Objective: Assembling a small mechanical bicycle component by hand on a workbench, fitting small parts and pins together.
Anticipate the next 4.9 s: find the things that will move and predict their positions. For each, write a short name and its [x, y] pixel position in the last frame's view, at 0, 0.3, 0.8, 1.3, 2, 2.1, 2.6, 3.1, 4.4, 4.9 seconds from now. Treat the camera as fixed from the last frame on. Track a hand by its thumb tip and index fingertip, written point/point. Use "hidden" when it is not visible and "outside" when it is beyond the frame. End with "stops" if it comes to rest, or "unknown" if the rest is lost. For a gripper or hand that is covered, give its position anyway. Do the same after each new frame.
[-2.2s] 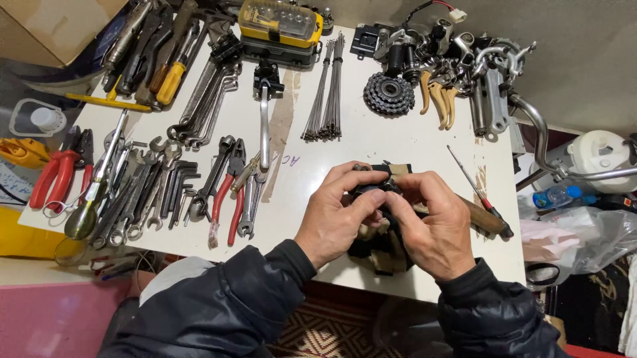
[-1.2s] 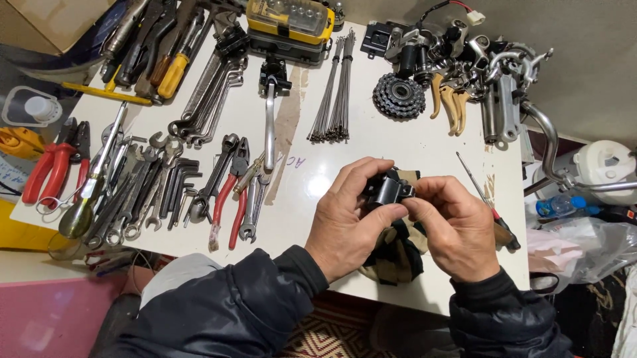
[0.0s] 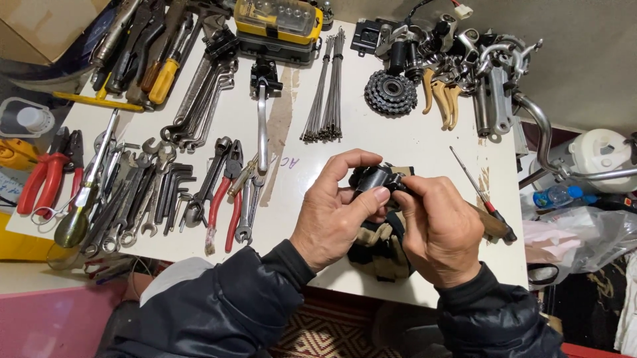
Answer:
black bicycle derailleur: [377, 180] [375, 184] [378, 185] [384, 184] [384, 180] [384, 181] [386, 184] [395, 191] stops
left hand: [381, 192]/[376, 166] [381, 189]/[383, 170] [384, 191]/[389, 175] [383, 188]/[388, 172] [383, 184]/[387, 170] [384, 184]/[389, 171] [383, 187]/[389, 173] [406, 205]/[398, 158] [397, 192]/[396, 172] [397, 192]/[396, 174]
right hand: [400, 190]/[401, 181] [398, 188]/[399, 178] [396, 190]/[401, 182] [396, 188]/[401, 184] [393, 193]/[400, 180] [402, 188]/[405, 179] [401, 194]/[398, 184] [422, 200]/[415, 193] [414, 196]/[414, 184] [419, 196]/[417, 198]

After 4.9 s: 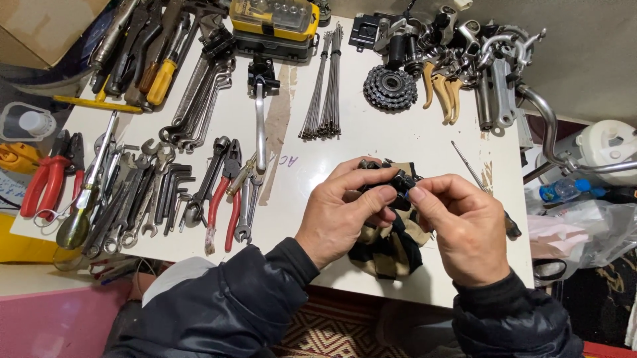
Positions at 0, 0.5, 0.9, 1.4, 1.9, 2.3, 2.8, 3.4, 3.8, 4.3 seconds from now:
right hand: [417, 191]/[416, 193] [419, 192]/[412, 188] [411, 190]/[411, 183] [408, 189]/[406, 184] [407, 191]/[410, 183] [406, 189]/[405, 182] [408, 185]/[401, 183] [405, 186]/[401, 184] [400, 189]/[405, 184] [404, 198]/[409, 203]

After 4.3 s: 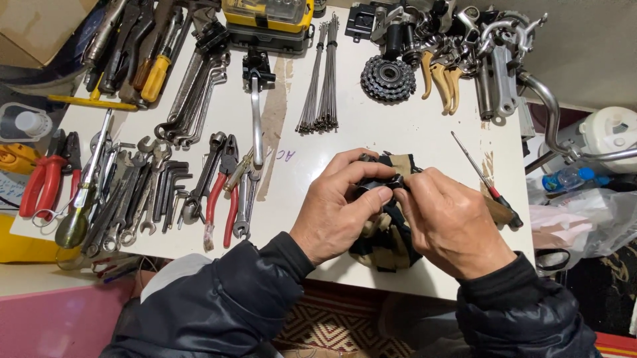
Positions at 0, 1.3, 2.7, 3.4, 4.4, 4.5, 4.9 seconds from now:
black bicycle derailleur: [384, 183] [387, 182] [397, 194] [383, 194] stops
left hand: [387, 189]/[389, 169] [382, 181]/[377, 157] [369, 169]/[381, 169] [360, 174]/[362, 164] [359, 174]/[364, 176] [366, 176]/[362, 160] [364, 172]/[368, 183]
right hand: [401, 189]/[406, 194] [412, 189]/[413, 184] [397, 205]/[405, 177] [367, 205]/[390, 174] [367, 210]/[388, 172] [371, 208]/[393, 169] [374, 207]/[389, 178]

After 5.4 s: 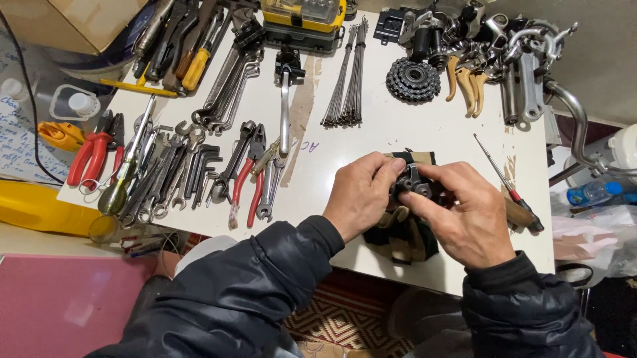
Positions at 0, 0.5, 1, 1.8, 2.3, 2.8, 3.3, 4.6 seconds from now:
left hand: [396, 161]/[398, 171] [404, 170]/[408, 168] [402, 167]/[410, 167] [402, 172]/[405, 171] [406, 176]/[406, 178] [402, 168]/[389, 188] [407, 176]/[393, 190] [405, 178]/[407, 190]
right hand: [405, 192]/[417, 164] [414, 197]/[424, 170] [412, 197]/[422, 169] [414, 197]/[421, 173] [411, 199]/[419, 170] [416, 200]/[421, 172] [415, 205]/[421, 176] [418, 204]/[423, 180]

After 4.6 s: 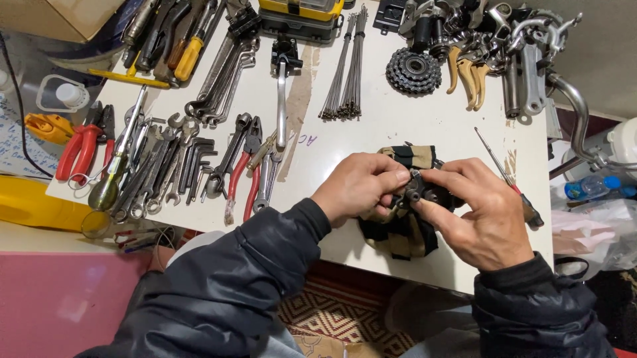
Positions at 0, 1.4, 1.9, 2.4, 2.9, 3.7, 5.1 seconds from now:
black bicycle derailleur: [422, 192] [428, 197] [428, 195] [428, 195] [417, 196] [402, 182] [400, 187]
left hand: [406, 173]/[408, 184] [414, 180]/[412, 187] [412, 186]/[411, 196] [413, 185]/[417, 179] [408, 181]/[403, 178] [388, 172]/[392, 173] [403, 170]/[399, 164]
right hand: [420, 200]/[425, 174] [425, 207]/[426, 178] [425, 206]/[425, 177] [423, 207]/[424, 179] [416, 203]/[412, 170] [392, 195]/[402, 174] [417, 185]/[420, 179]

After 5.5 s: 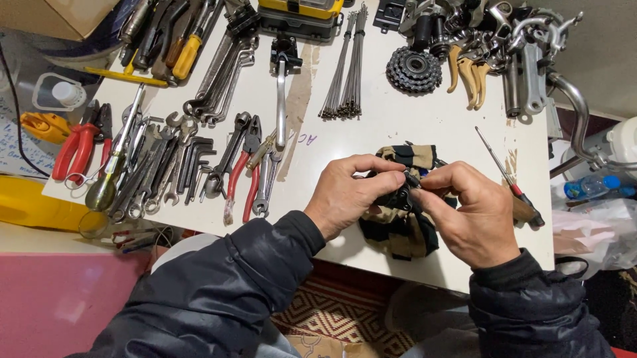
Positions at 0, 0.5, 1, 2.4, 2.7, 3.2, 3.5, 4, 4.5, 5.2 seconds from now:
right hand: [417, 188]/[423, 184] [425, 182]/[419, 191] [418, 186]/[417, 188] [420, 189]/[421, 185] [419, 187]/[417, 176] [418, 189]/[421, 181] [419, 191]/[422, 182] [417, 186]/[417, 175] [417, 181]/[422, 174] [421, 176]/[426, 168]

